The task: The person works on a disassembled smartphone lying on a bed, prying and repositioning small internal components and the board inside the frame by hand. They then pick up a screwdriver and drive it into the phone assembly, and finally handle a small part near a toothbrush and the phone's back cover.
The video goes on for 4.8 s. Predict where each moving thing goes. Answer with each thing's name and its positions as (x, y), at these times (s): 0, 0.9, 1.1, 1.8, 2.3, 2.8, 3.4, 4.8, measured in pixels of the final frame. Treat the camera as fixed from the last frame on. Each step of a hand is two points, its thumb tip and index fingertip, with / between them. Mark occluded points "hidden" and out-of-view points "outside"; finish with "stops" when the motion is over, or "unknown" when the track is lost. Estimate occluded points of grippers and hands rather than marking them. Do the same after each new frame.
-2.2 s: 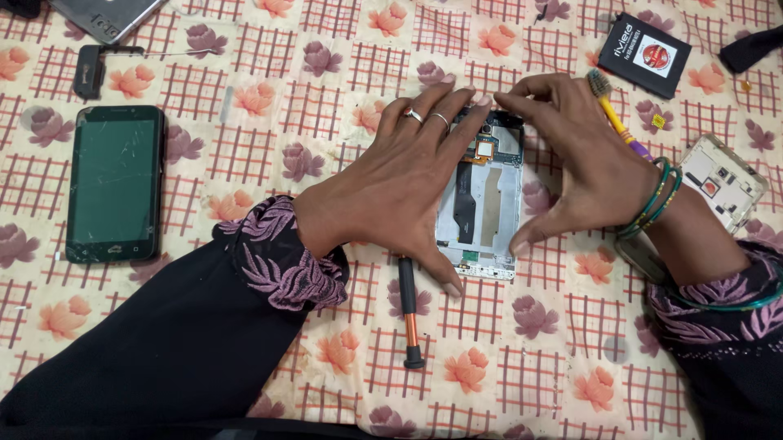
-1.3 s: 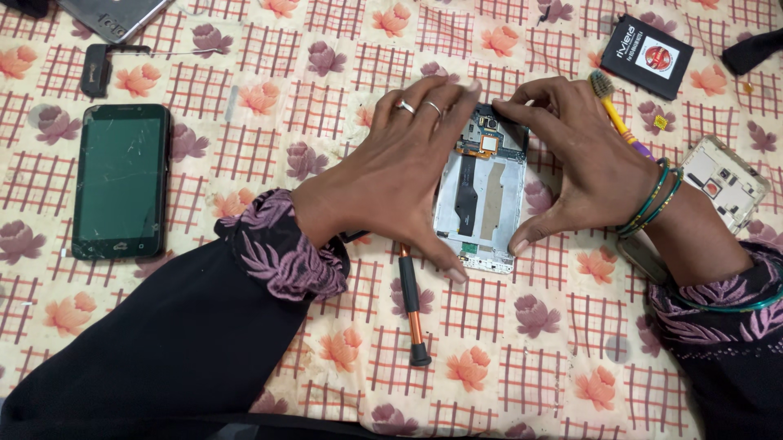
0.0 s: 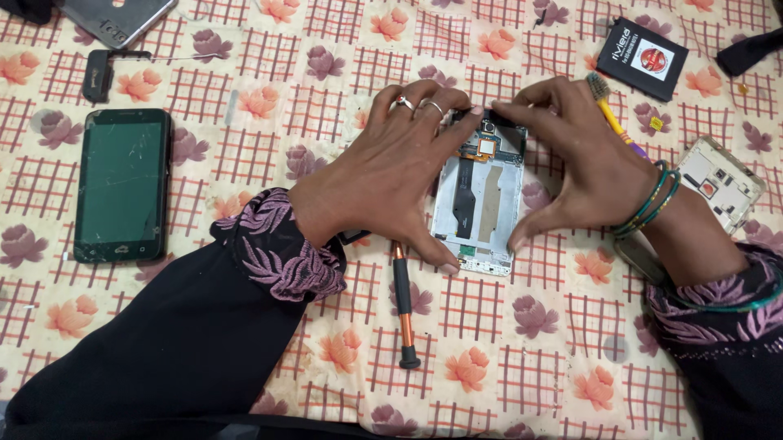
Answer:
left hand: (441, 274)/(472, 109) (457, 280)/(473, 116) (459, 279)/(473, 117) (456, 285)/(478, 119) (456, 284)/(481, 119) (454, 288)/(481, 123) (454, 283)/(480, 119) (447, 98)/(456, 97)
right hand: (519, 249)/(503, 111) (536, 122)/(528, 109) (546, 123)/(533, 111) (539, 136)/(537, 119) (538, 123)/(538, 119) (535, 127)/(533, 117) (517, 201)/(524, 124) (519, 266)/(509, 122)

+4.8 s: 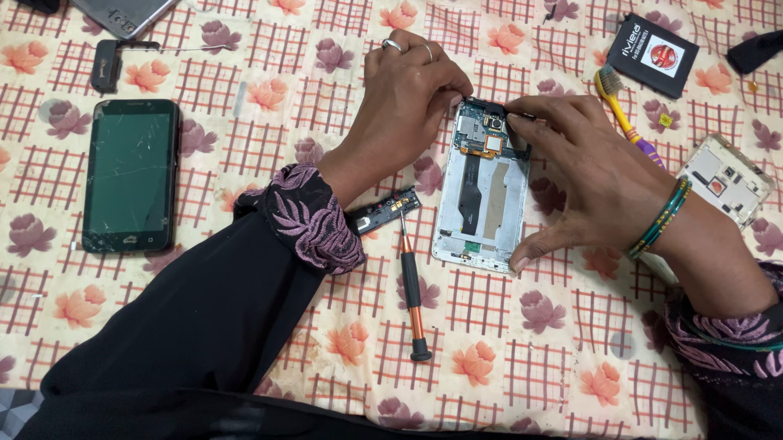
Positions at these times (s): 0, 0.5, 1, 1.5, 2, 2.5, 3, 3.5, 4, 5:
left hand: (454, 93)/(463, 91) (447, 102)/(463, 100) (447, 110)/(465, 99) (451, 104)/(469, 83) (459, 103)/(462, 97) (456, 93)/(454, 93) (451, 96)/(455, 96) (450, 106)/(454, 99) (448, 107)/(457, 98) (455, 100)/(453, 93)
right hand: (524, 262)/(516, 117) (519, 264)/(508, 117) (518, 264)/(516, 118) (543, 121)/(541, 100) (546, 119)/(529, 101) (552, 116)/(526, 100) (542, 118)/(526, 104) stops

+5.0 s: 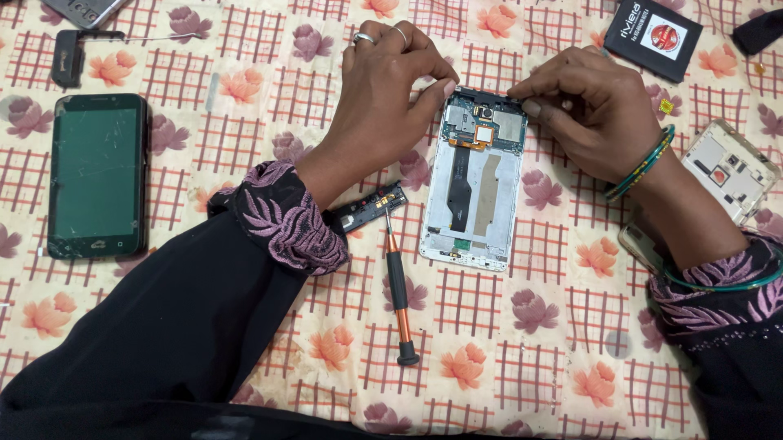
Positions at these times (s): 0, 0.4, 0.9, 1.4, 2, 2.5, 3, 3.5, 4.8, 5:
left hand: (446, 88)/(444, 81) (451, 93)/(449, 81) (455, 91)/(453, 79) (459, 82)/(456, 75) (458, 82)/(452, 75) (454, 89)/(451, 77) (454, 89)/(451, 79) (453, 83)/(456, 73) (472, 137)/(475, 95) (480, 151)/(475, 98)
right hand: (533, 106)/(518, 92) (549, 109)/(519, 95) (557, 116)/(522, 94) (550, 109)/(532, 97) (536, 97)/(533, 94) (539, 100)/(534, 93) (558, 125)/(521, 102) (543, 121)/(504, 102) (538, 125)/(499, 106) (536, 126)/(497, 103)

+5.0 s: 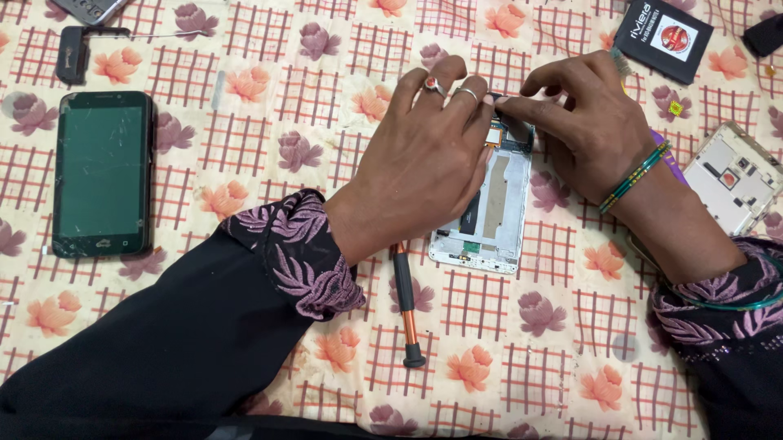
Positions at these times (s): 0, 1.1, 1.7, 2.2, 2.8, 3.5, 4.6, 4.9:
left hand: (486, 152)/(482, 98) (484, 164)/(468, 98) (485, 161)/(473, 96) (491, 165)/(491, 103) (490, 159)/(487, 93) (482, 152)/(461, 92) (476, 152)/(453, 87) (474, 149)/(452, 80)
right hand: (542, 127)/(503, 103) (532, 107)/(530, 94) (547, 107)/(536, 98) (559, 104)/(543, 97) (545, 103)/(539, 98) (543, 132)/(505, 109) (525, 142)/(476, 94) (531, 141)/(477, 92)

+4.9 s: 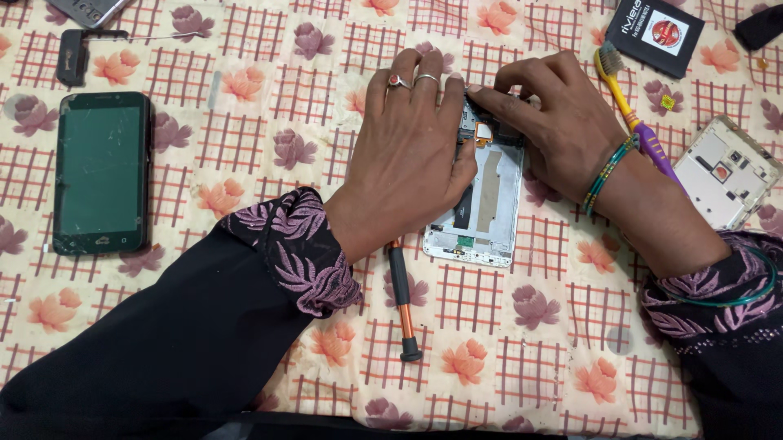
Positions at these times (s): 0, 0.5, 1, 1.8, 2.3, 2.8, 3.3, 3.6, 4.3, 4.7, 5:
left hand: (470, 147)/(447, 78) (481, 145)/(477, 84) (482, 150)/(475, 94) (483, 154)/(478, 99) (485, 154)/(483, 97) (505, 238)/(473, 113) (510, 268)/(470, 135) (510, 268)/(472, 134) (510, 266)/(474, 128) stops
right hand: (528, 138)/(473, 91) (521, 124)/(490, 94) (542, 105)/(534, 87) (542, 109)/(528, 91) (546, 100)/(538, 92) (531, 99)/(531, 95) (554, 101)/(531, 84) (560, 104)/(521, 85) (552, 111)/(513, 91) stops

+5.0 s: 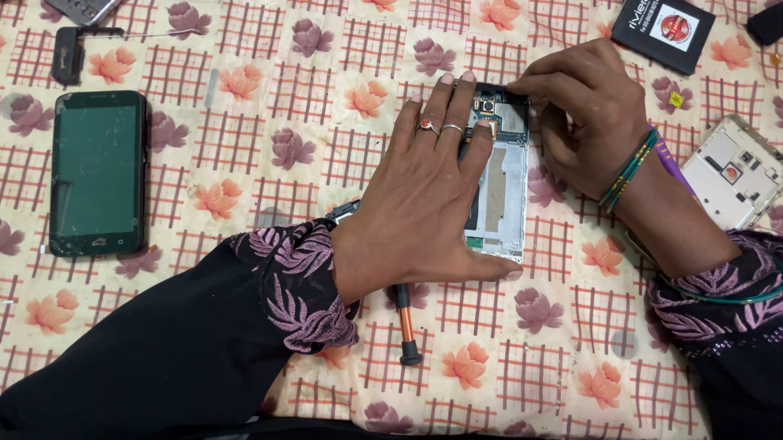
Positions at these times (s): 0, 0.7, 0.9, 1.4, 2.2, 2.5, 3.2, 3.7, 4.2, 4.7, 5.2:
right hand: (550, 110)/(516, 84) (551, 100)/(523, 83) (555, 100)/(527, 83) (540, 102)/(515, 89) (541, 102)/(518, 93) (544, 103)/(517, 91) (535, 102)/(521, 88) (545, 102)/(519, 89) (541, 107)/(521, 89) (546, 97)/(521, 84) (540, 117)/(519, 103)

